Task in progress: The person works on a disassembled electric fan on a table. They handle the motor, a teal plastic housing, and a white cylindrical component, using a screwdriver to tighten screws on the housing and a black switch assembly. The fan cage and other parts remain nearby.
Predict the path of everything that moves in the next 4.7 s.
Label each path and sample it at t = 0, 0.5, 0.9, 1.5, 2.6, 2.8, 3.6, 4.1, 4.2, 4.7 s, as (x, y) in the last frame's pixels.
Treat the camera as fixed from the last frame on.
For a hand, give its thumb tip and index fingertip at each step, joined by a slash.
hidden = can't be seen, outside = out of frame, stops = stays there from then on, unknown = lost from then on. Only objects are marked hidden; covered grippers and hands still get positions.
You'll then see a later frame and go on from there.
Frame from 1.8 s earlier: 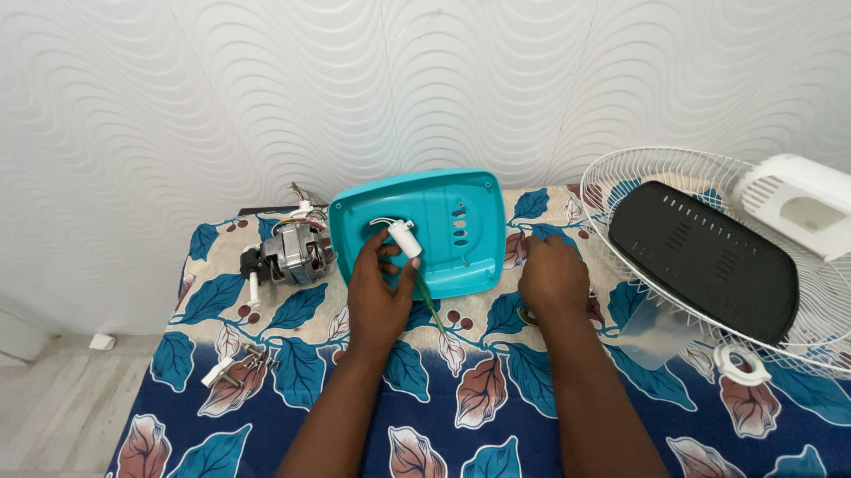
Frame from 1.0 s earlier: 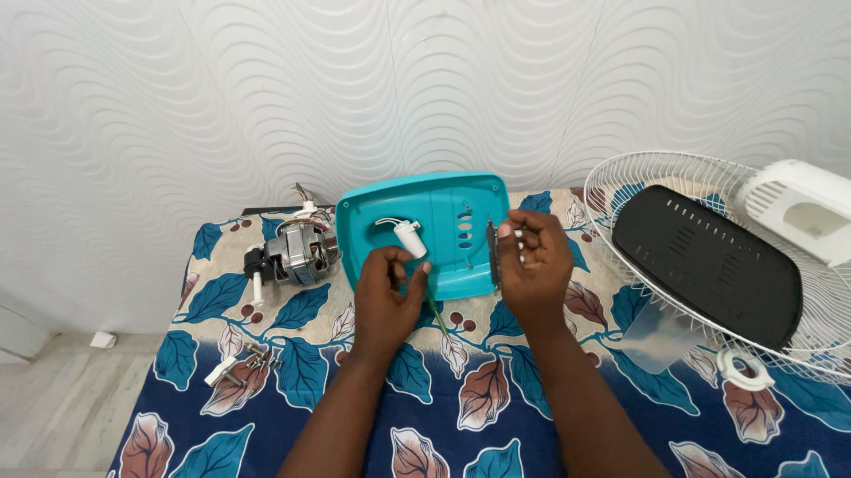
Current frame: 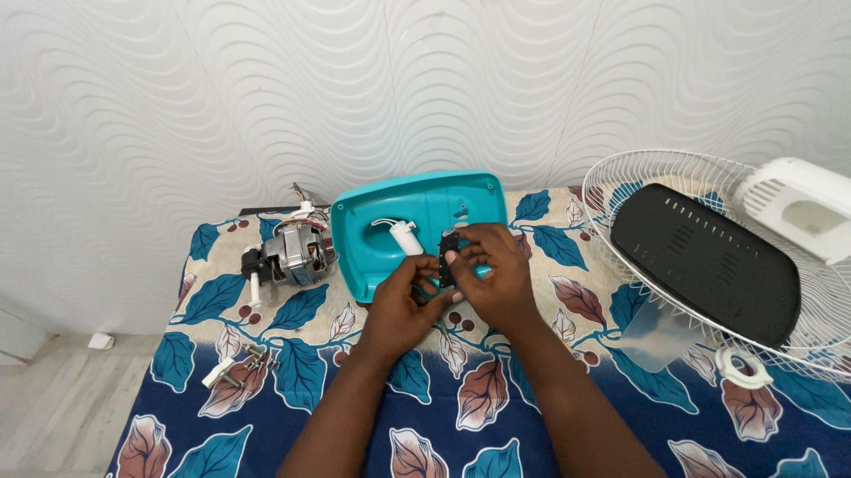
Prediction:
black switch assembly: (448, 259) (468, 242) (467, 238) stops
left hand: (459, 298)/(441, 265) (458, 298)/(447, 273) (461, 303)/(453, 290) (446, 299)/(451, 283) (442, 297)/(457, 267) (442, 299)/(457, 268) (436, 300)/(460, 268) (436, 302)/(457, 255) (435, 302)/(458, 254) (437, 292)/(444, 257)
right hand: (450, 257)/(457, 232) (470, 240)/(480, 216) (469, 238)/(478, 218) (468, 237)/(477, 219) (475, 247)/(510, 205) (463, 249)/(487, 208) (463, 249)/(495, 212) (464, 247)/(491, 212) (463, 248)/(493, 212) (465, 240)/(485, 220)

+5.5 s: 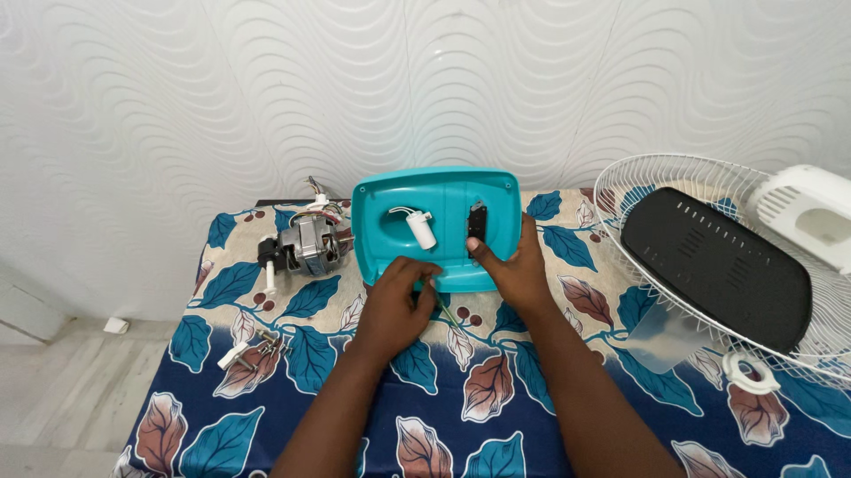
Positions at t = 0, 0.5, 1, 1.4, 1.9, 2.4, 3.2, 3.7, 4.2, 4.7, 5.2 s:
black switch assembly: (477, 227) (478, 226) (477, 226) (477, 227) (476, 227) (478, 227) (478, 227) (480, 230) (479, 232) (477, 240) (477, 253)
left hand: (431, 286)/(437, 271) (326, 330)/(321, 316) (303, 342)/(287, 329) (308, 342)/(294, 324) (302, 339)/(300, 321) (292, 337)/(292, 319) (323, 327)/(318, 329) (453, 239)/(449, 235) (463, 244)/(461, 237) (463, 242)/(464, 232) (478, 222)/(477, 213)
right hand: (469, 242)/(500, 216) (469, 249)/(499, 216) (470, 250)/(500, 213) (470, 251)/(499, 214) (470, 252)/(499, 217) (471, 250)/(498, 215) (471, 251)/(496, 216) (470, 252)/(497, 219) (466, 255)/(488, 228) stops

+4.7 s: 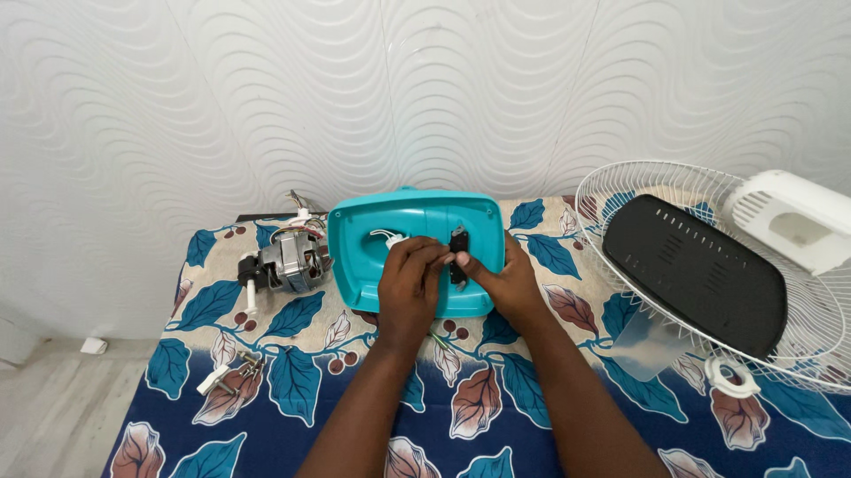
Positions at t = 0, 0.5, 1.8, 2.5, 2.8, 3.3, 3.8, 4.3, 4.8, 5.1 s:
teal plastic fan base housing: (416, 251) (417, 251) (418, 252) (418, 251) (417, 251) (417, 251) (417, 251) (422, 246) (436, 242) (434, 242)
left hand: (444, 258)/(445, 247) (458, 237)/(457, 229) (464, 234)/(455, 225) (468, 237)/(456, 228) (465, 238)/(461, 224) (466, 238)/(458, 227) (466, 239)/(456, 228) (457, 252)/(455, 239) (422, 317)/(434, 300) (432, 317)/(429, 304)
right hand: (460, 257)/(467, 241) (460, 258)/(468, 240) (462, 257)/(468, 239) (466, 259)/(474, 237) (466, 262)/(471, 238) (466, 260)/(471, 237) (466, 261)/(471, 239) (464, 251)/(473, 237) (473, 243)/(485, 228) (480, 238)/(484, 229)

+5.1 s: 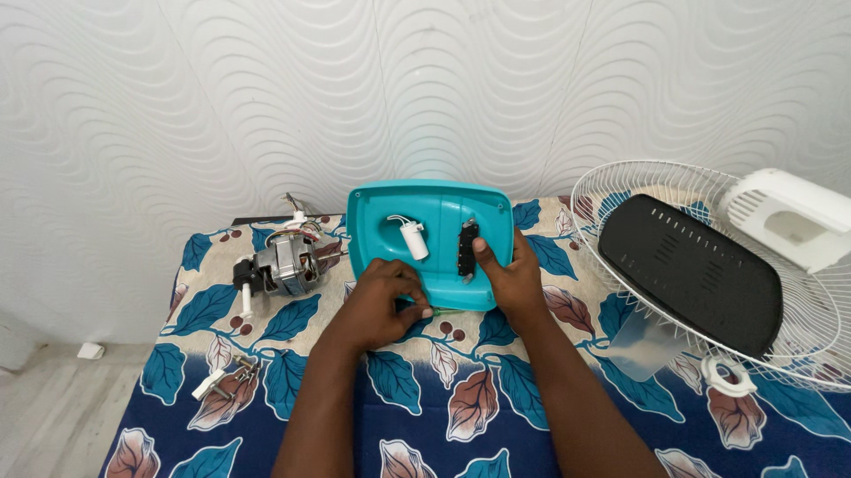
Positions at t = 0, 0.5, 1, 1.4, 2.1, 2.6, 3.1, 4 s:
teal plastic fan base housing: (429, 244) (432, 244) (433, 246) (438, 243) (436, 243) (435, 244) (441, 233) (444, 222)
green screwdriver: (433, 311) (437, 310) (439, 310) (431, 259) (436, 256) stops
left hand: (429, 320)/(425, 307) (430, 322)/(428, 313) (441, 320)/(436, 308) (430, 270)/(430, 257) stops
right hand: (476, 240)/(480, 231) (476, 239)/(482, 228) (495, 235)/(490, 240) (508, 235)/(501, 247) (503, 236)/(500, 247) (503, 236)/(500, 245) (505, 238)/(505, 242) (503, 248)/(506, 238)

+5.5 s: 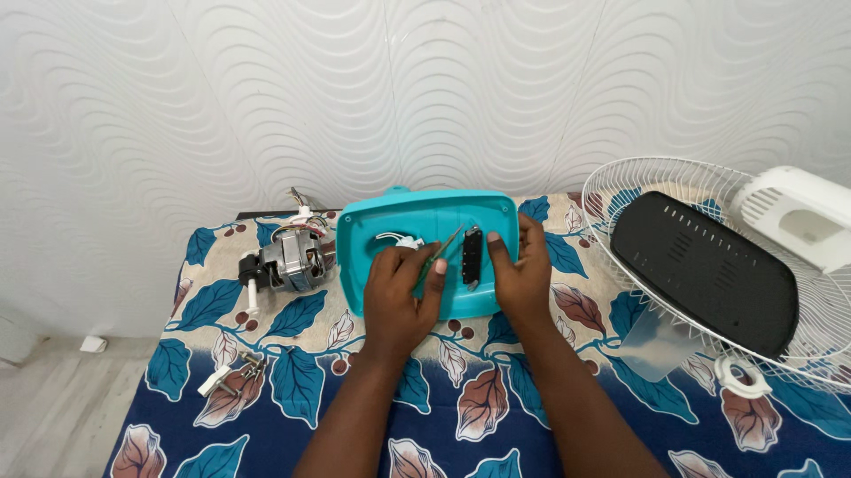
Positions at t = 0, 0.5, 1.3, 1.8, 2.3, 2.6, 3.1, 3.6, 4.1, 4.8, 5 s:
teal plastic fan base housing: (427, 252) (425, 252) (429, 249) (421, 239) (405, 230) stops
black switch assembly: (472, 256) (470, 239) (473, 252) (464, 235) (448, 223) stops
green screwdriver: (439, 254) (447, 256) (502, 259) (522, 254) (501, 240) (498, 232) (493, 235) (496, 242) (496, 242) (485, 256) (484, 256)
left hand: (445, 264)/(436, 246) (449, 269)/(442, 242) (373, 236)/(364, 235) (362, 240)/(352, 237) (351, 239)/(341, 238) stops
right hand: (492, 235)/(504, 218) (459, 263)/(447, 244) (485, 245)/(491, 234) (505, 240)/(512, 238) (487, 234)/(496, 228) (486, 233)/(496, 223) (483, 240)/(492, 228) (486, 244)/(492, 233) (486, 245)/(492, 232) (475, 254)/(482, 247) (475, 253)/(482, 244)

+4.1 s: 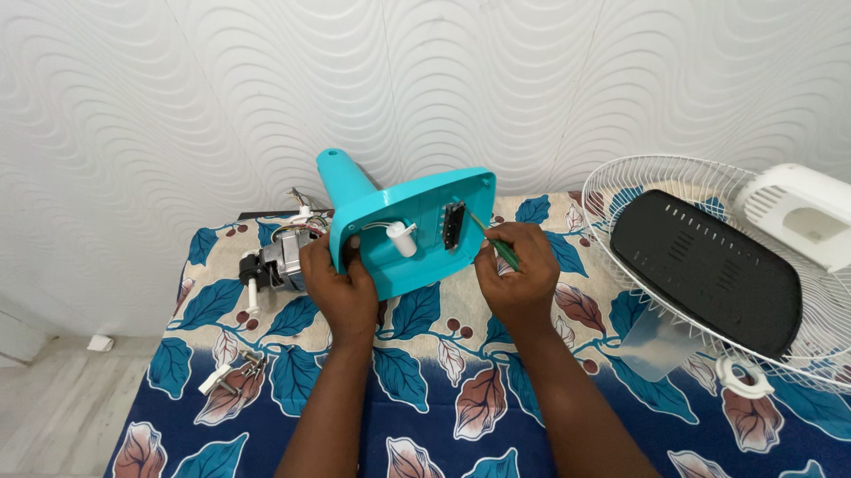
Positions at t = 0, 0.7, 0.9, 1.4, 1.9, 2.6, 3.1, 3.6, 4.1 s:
green screwdriver: (496, 242) (484, 256) (484, 256) (487, 252) (482, 245) (485, 250) (484, 252) (476, 255) (478, 258)
right hand: (486, 245)/(491, 232) (475, 254)/(482, 247) (475, 253)/(482, 244) (478, 252)/(480, 243) (489, 240)/(483, 239) (487, 245)/(485, 245) (476, 260)/(477, 244) (457, 263)/(466, 234) (459, 259)/(470, 245)

